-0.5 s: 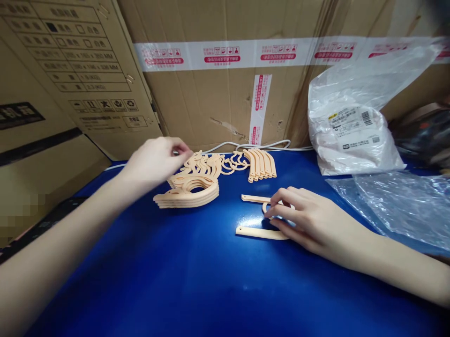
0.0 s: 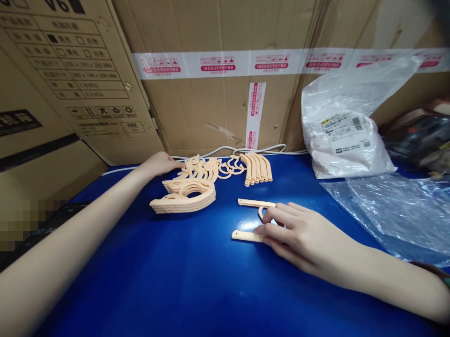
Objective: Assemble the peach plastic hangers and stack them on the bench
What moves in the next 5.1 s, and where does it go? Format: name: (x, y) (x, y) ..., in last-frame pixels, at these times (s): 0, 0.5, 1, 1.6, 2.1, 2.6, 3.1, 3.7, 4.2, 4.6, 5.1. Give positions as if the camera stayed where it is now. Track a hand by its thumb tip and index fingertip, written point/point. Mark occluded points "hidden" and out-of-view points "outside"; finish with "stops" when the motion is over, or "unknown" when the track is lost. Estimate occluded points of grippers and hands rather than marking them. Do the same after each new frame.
peach hanger arm extension: (180, 162) (186, 157) (253, 226) (238, 232) (229, 225) (226, 230) (234, 224) (235, 226) (235, 232) (235, 236) (236, 237)
left hand: (189, 167)/(177, 172) (186, 149)/(181, 155) (238, 228)/(236, 236) (235, 234)/(221, 247) (235, 226)/(223, 242) (238, 232)/(220, 244) (235, 226)/(228, 242) (236, 227)/(230, 244) (243, 237)/(226, 249) (239, 244)/(228, 246) (239, 243)/(227, 247)
right hand: (267, 239)/(260, 241) (265, 240)/(258, 240) (263, 244)/(261, 244) (268, 249)/(274, 259) (269, 250)/(271, 256) (269, 241)/(267, 244) (261, 245)/(259, 245) (261, 241)/(253, 236) (263, 240)/(251, 233) (260, 242)/(263, 242) (260, 243)/(267, 246)

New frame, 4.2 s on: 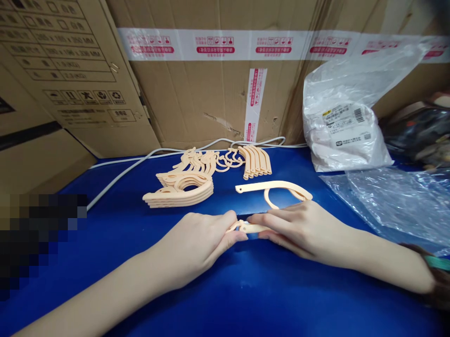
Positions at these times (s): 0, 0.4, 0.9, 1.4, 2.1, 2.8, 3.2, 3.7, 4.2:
peach hanger arm extension: (235, 226) (235, 231) (235, 231) (236, 233) (233, 236) (234, 236) (232, 238) stops
left hand: (243, 231)/(226, 244) (239, 238)/(227, 241) (239, 237)/(227, 242) (233, 231)/(224, 239) (239, 235)/(229, 241) (240, 237)/(228, 243) (236, 239)/(226, 244) stops
right hand: (264, 234)/(251, 226) (262, 236)/(263, 235) (262, 237)/(268, 240) (261, 238)/(263, 238) (260, 236)/(267, 240) (262, 238)/(266, 241) stops

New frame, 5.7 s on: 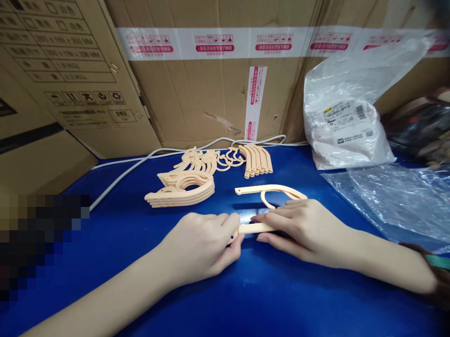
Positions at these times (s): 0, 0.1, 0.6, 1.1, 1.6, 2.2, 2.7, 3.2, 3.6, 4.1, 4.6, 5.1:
peach folding hanger body with hook: (269, 207) (268, 206) (266, 206) (264, 207) (268, 213) (276, 217) (277, 217) (278, 217) (278, 217) (278, 218) (277, 216) (264, 215)
peach hanger arm extension: (232, 236) (231, 234) (228, 230) (227, 231) (229, 246) (225, 254) (224, 237) (223, 222) (239, 229) (245, 241) (244, 236) (243, 217)
left hand: (238, 233)/(228, 242) (236, 231)/(226, 239) (234, 227)/(223, 234) (233, 228)/(223, 235) (238, 252)/(225, 252) (247, 261)/(228, 252) (242, 232)/(230, 235) (239, 231)/(219, 233) (255, 264)/(232, 240) (247, 259)/(233, 250) (242, 246)/(237, 242) (236, 226)/(233, 225)
right hand: (263, 236)/(259, 230) (263, 234)/(260, 229) (278, 201)/(274, 202) (272, 205)/(267, 206) (272, 204)/(264, 203) (271, 204)/(259, 199) (270, 207)/(259, 199) (271, 208)/(259, 199) (271, 208)/(259, 197) (270, 207)/(259, 197) (270, 209)/(260, 200) (268, 217)/(259, 209)

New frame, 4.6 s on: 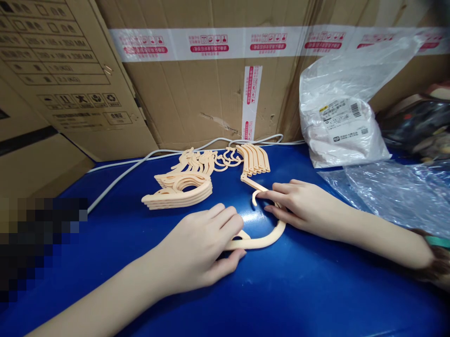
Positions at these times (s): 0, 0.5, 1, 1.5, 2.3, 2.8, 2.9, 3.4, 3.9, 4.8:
peach folding hanger body with hook: (274, 215) (261, 215) (260, 220) (238, 238) (231, 241) (230, 241) (229, 242) (230, 243) (231, 242) (240, 239)
peach hanger arm extension: (242, 236) (240, 217) (240, 210) (241, 212) (239, 212) (239, 211) (239, 212) (239, 214) (240, 214) (243, 208)
peach hanger arm extension: hidden hidden hidden hidden hidden hidden hidden (201, 159) (202, 146) (266, 178)
left hand: (240, 246)/(234, 242) (234, 226)/(231, 226) (233, 225)/(235, 219) (230, 227)/(235, 224) (222, 218)/(224, 226) (223, 219)/(224, 227) (221, 219)/(224, 226) (220, 221)/(225, 227) (220, 220)/(223, 228) (232, 229)/(239, 228)
right hand: (267, 208)/(257, 200) (265, 217)/(256, 208) (263, 226)/(258, 219) (261, 246)/(254, 237) (267, 253)/(269, 238) (226, 168)/(235, 173) (213, 163)/(226, 170) (198, 165)/(210, 164) (202, 143)/(209, 150) (265, 185)/(280, 196)

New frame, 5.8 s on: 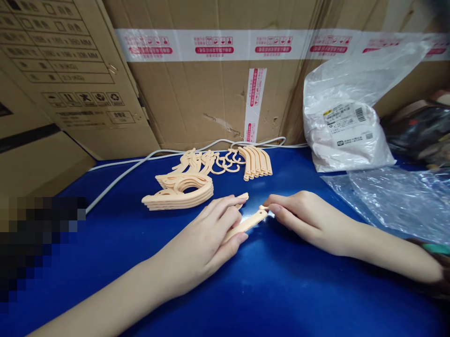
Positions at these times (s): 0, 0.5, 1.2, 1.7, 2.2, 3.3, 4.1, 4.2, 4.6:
peach folding hanger body with hook: (240, 225) (243, 223) (244, 222) (243, 224) (243, 225) (243, 231) (234, 243) (229, 241) (231, 238)
peach hanger arm extension: (238, 204) (238, 206) (238, 206) (237, 208) (237, 210) (240, 215) (237, 204) (236, 203) (236, 200)
peach hanger arm extension: (266, 210) (266, 210) (268, 211) (267, 215) (271, 220) (277, 227) (293, 252) (293, 252) (282, 231)
left hand: (244, 233)/(243, 235) (243, 234)/(249, 232) (242, 234)/(254, 224) (241, 235)/(250, 229) (242, 236)/(254, 224) (243, 241)/(244, 241) (236, 231)/(241, 228) (234, 230)/(240, 217) (235, 228)/(242, 210)
right hand: (268, 208)/(279, 225) (263, 218)/(271, 230) (262, 218)/(269, 232) (264, 221)/(266, 227) (266, 225)/(261, 221) (265, 232)/(261, 225) (273, 280)/(279, 250) (275, 290)/(278, 250) (267, 261)/(263, 226)

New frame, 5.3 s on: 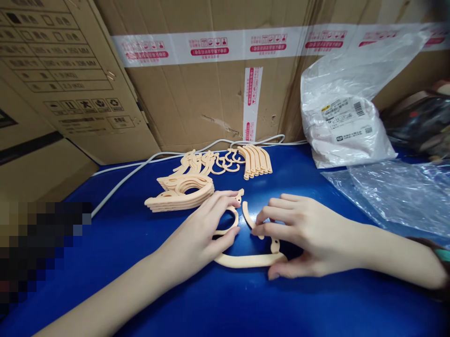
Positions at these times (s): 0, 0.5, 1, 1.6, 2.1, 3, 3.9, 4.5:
peach folding hanger body with hook: (232, 239) (233, 244) (235, 240) (237, 238) (267, 240) (252, 211) (193, 171) (185, 186)
peach hanger arm extension: (237, 199) (239, 200) (240, 201) (241, 209) (268, 222) (234, 200) (173, 162) (169, 178)
peach hanger arm extension: (259, 230) (253, 260) (251, 248) (250, 235) (246, 231) (232, 224) (171, 182) (168, 192)
left hand: (236, 228)/(244, 210) (238, 229)/(246, 211) (240, 232)/(246, 215) (232, 220)/(248, 213) (237, 240)/(252, 211) (242, 237)/(239, 192) (185, 191)/(178, 141) (179, 193)/(179, 167)
right hand: (269, 277)/(261, 241) (273, 292)/(252, 275) (273, 261)/(249, 263) (268, 231)/(255, 226) (266, 211)/(257, 207) (266, 207)/(281, 214) (266, 219)/(258, 209) (265, 224)/(253, 211)

